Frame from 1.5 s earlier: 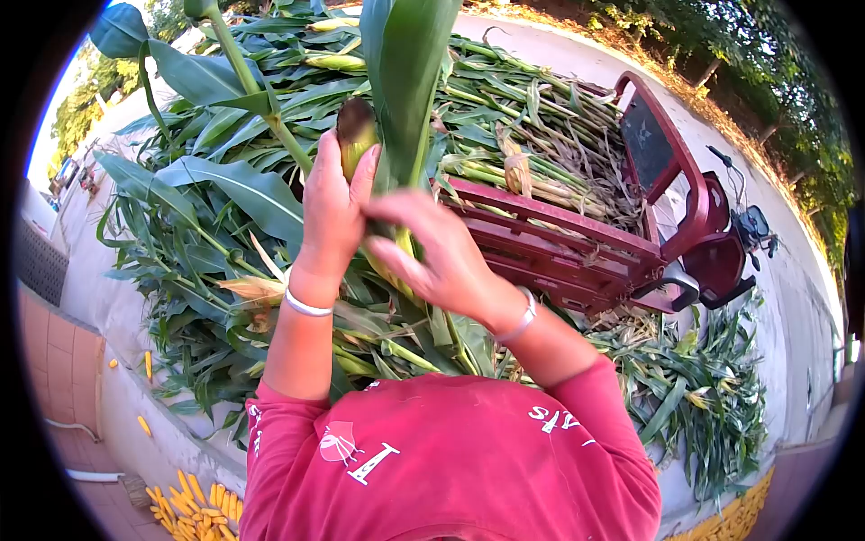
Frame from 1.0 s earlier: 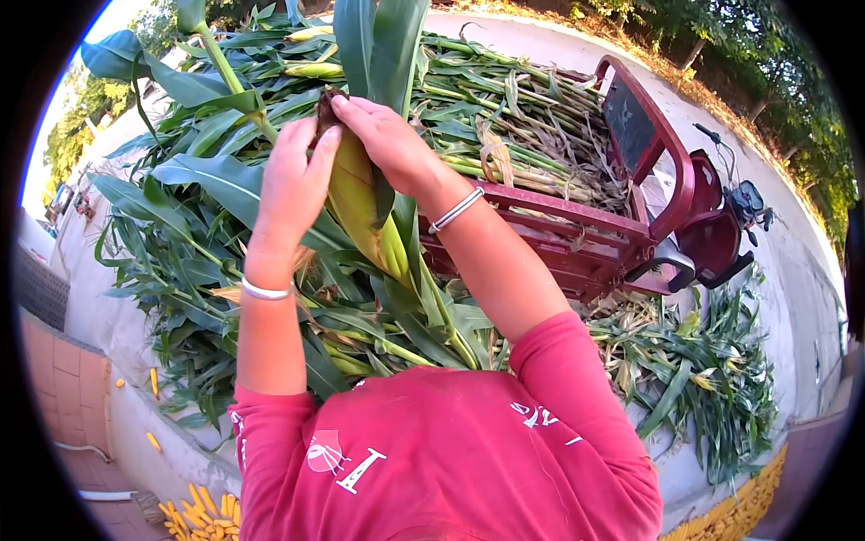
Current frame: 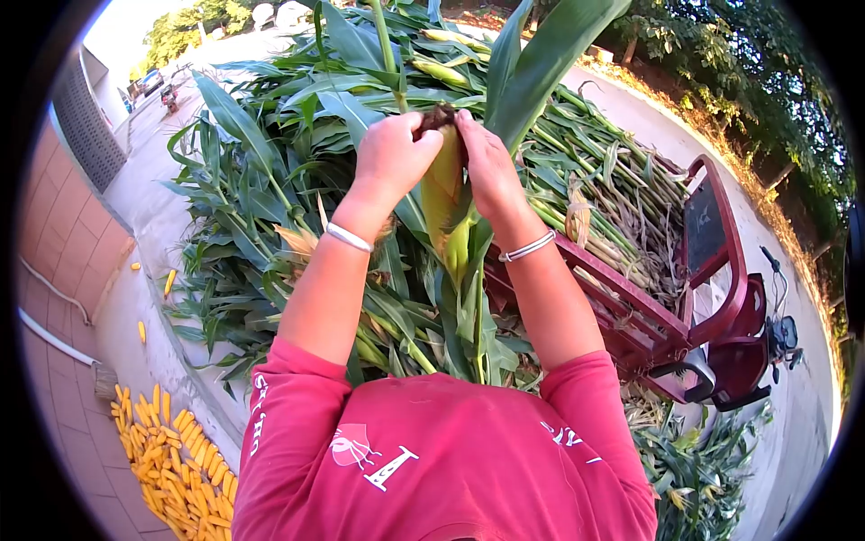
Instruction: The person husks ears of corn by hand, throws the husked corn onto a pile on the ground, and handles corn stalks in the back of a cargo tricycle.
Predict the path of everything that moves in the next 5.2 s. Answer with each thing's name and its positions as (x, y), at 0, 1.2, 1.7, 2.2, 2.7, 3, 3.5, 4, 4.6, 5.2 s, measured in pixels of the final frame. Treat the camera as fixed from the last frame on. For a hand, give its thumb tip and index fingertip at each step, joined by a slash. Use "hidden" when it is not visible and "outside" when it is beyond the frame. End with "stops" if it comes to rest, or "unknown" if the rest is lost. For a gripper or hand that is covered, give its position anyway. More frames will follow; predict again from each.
ear of corn: (442, 183) (518, 177) (553, 187) (545, 190) (554, 184) (555, 184) (568, 182) (564, 184) (575, 193) (550, 336)
leafy corn stalk: (457, 298) (476, 270) (509, 284) (503, 282) (535, 285) (547, 296) (562, 291) (552, 293) (553, 298) (518, 272)
left hand: (437, 132)/(427, 137) (460, 278)/(464, 282) (495, 263)/(502, 272) (475, 317)/(484, 320) (482, 302)/(494, 308) (543, 157)/(543, 142) (577, 126)/(582, 129) (567, 122)/(581, 126) (542, 126)/(552, 133) (495, 287)/(499, 294)
right hand: (469, 114)/(443, 124) (542, 103)/(531, 120) (591, 109)/(572, 124) (584, 106)/(547, 120) (598, 121)/(578, 126) (599, 120)/(567, 115) (605, 126)/(580, 120) (607, 134)/(586, 125) (639, 171)/(627, 159) (607, 274)/(599, 276)

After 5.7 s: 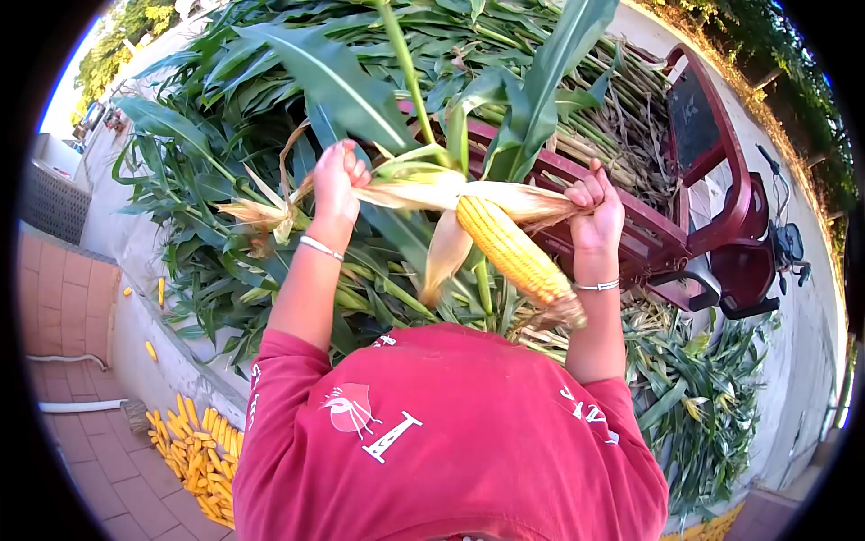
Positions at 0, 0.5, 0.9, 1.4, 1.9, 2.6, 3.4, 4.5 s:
ear of corn: (514, 254) (463, 228) (359, 179) (387, 197) (387, 207) (363, 218) (376, 233) (343, 240)
leafy corn stalk: (466, 223) (456, 213) (445, 209) (460, 221) (459, 227) (438, 254) (383, 219) (358, 207)
torn pale corn husk: hidden hidden hidden hidden hidden hidden (291, 170) (288, 136)
left hand: (346, 140)/(356, 145) (380, 183)/(366, 139) (382, 174)/(364, 162) (391, 182)/(378, 167) (393, 193)/(377, 177) (331, 156)/(338, 170) (384, 245)/(374, 214) (303, 160)/(309, 179)
right hand: (604, 168)/(595, 162) (541, 141)/(534, 135) (492, 142)/(477, 142) (472, 229)/(476, 206) (418, 245)/(426, 208) (399, 261)/(404, 229) (380, 200)/(359, 213) (337, 262)/(342, 232)

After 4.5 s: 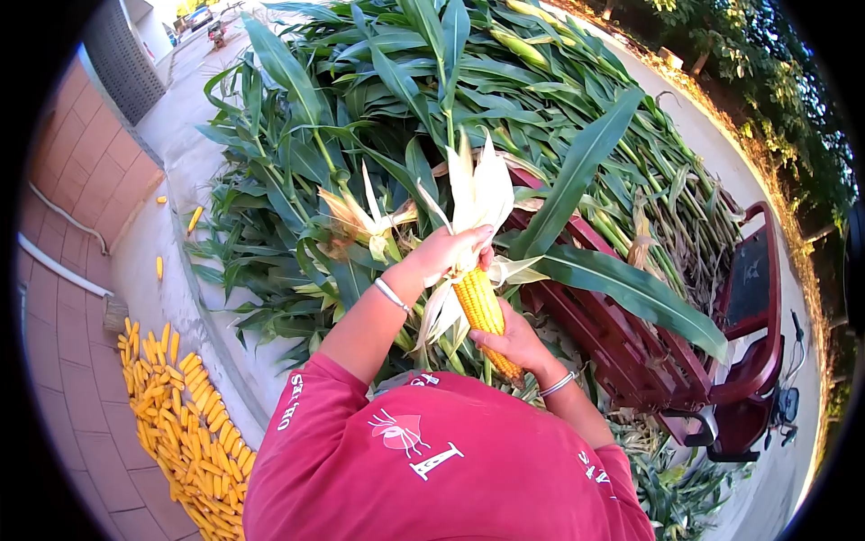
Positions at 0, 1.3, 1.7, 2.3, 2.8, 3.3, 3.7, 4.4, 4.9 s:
ear of corn: (484, 314) (523, 338) (464, 315) (107, 315) hidden hidden hidden hidden hidden
leafy corn stalk: (466, 264) (471, 273) (471, 273) (471, 273) (477, 284) (451, 277) (381, 288) (344, 322) (420, 311)
torn pale corn husk: (476, 189) (303, 171) hidden hidden hidden hidden hidden hidden hidden
left hand: (491, 228)/(488, 249) (323, 189)/(332, 204) (460, 309)/(466, 313) (136, 348)/(146, 346) (391, 308)/(394, 308) (442, 235)/(440, 240) (337, 224)/(339, 225) (291, 333)/(289, 330) (440, 346)/(442, 337)
right hand: (474, 334)/(480, 303) (512, 350)/(526, 329) (460, 329)/(471, 304) (502, 345)/(508, 338) (480, 327)/(500, 317) (459, 342)/(465, 342) (416, 326)/(419, 321) (546, 352)/(555, 343) (597, 268)/(614, 243)

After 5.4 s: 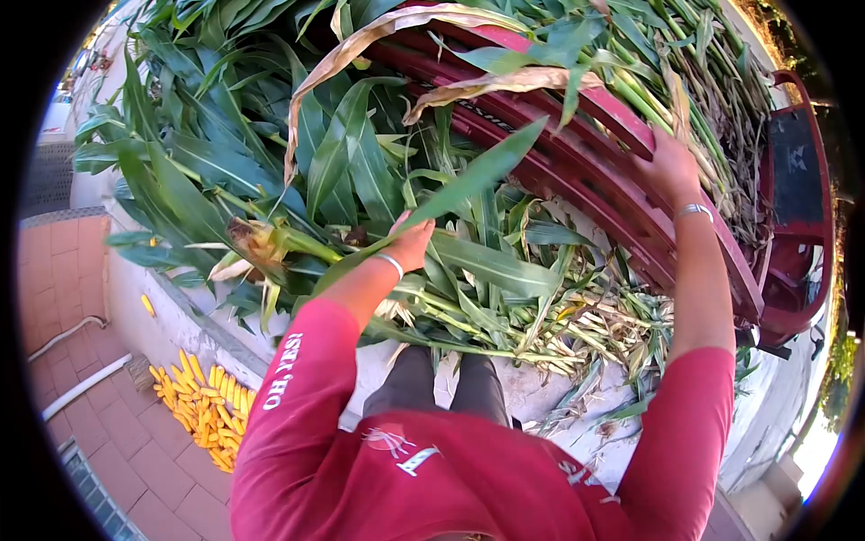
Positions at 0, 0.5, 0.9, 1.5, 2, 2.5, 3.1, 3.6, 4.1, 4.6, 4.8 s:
leafy corn stalk: (372, 270) (385, 250) (376, 252) (381, 244) (381, 244) (381, 244) (381, 244) (381, 244) hidden hidden hidden
left hand: (422, 260)/(433, 222) (371, 278)/(384, 261) (389, 292)/(398, 277) (391, 248)/(388, 235) (431, 251)/(434, 241) (401, 412)/(399, 405) (546, 454)/(542, 448) (602, 443)/(596, 439) (682, 427)/(679, 423) (721, 412)/(719, 409) (745, 408)/(743, 405)
right hand: (639, 156)/(656, 140) (641, 156)/(655, 130) (635, 152)/(653, 136) (637, 158)/(656, 139) (641, 161)/(659, 141) (549, 412)/(560, 399) (527, 530)/(522, 529) (545, 518)/(539, 516) (649, 498)/(646, 495) (675, 470)/(670, 470) (705, 461)/(702, 461)

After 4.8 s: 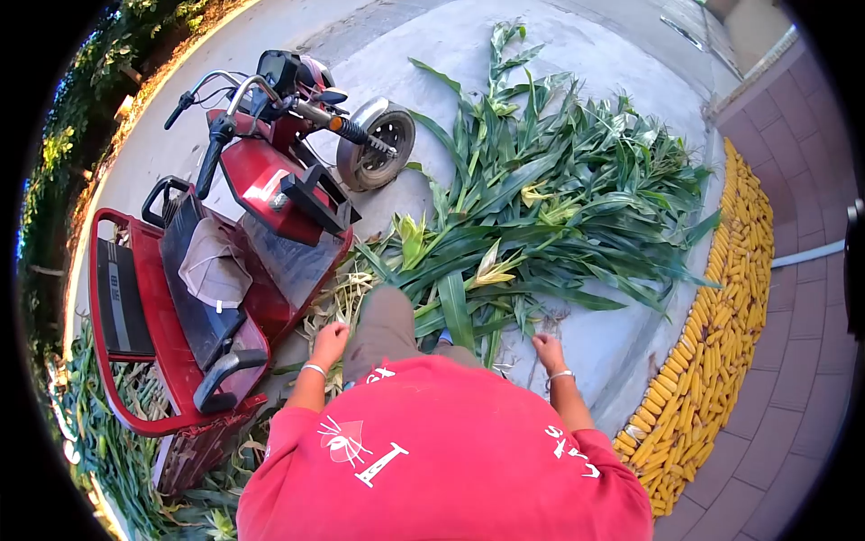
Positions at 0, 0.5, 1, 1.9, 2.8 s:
left hand: (350, 330)/(350, 328) (405, 170)/(409, 167) (394, 58)/(395, 59) (383, 78)/(384, 85) (292, 34)/(293, 37)
right hand: (533, 339)/(535, 339) (526, 294)/(526, 300) (479, 98)/(479, 102) (447, 10)/(447, 13) (348, 16)/(351, 19)

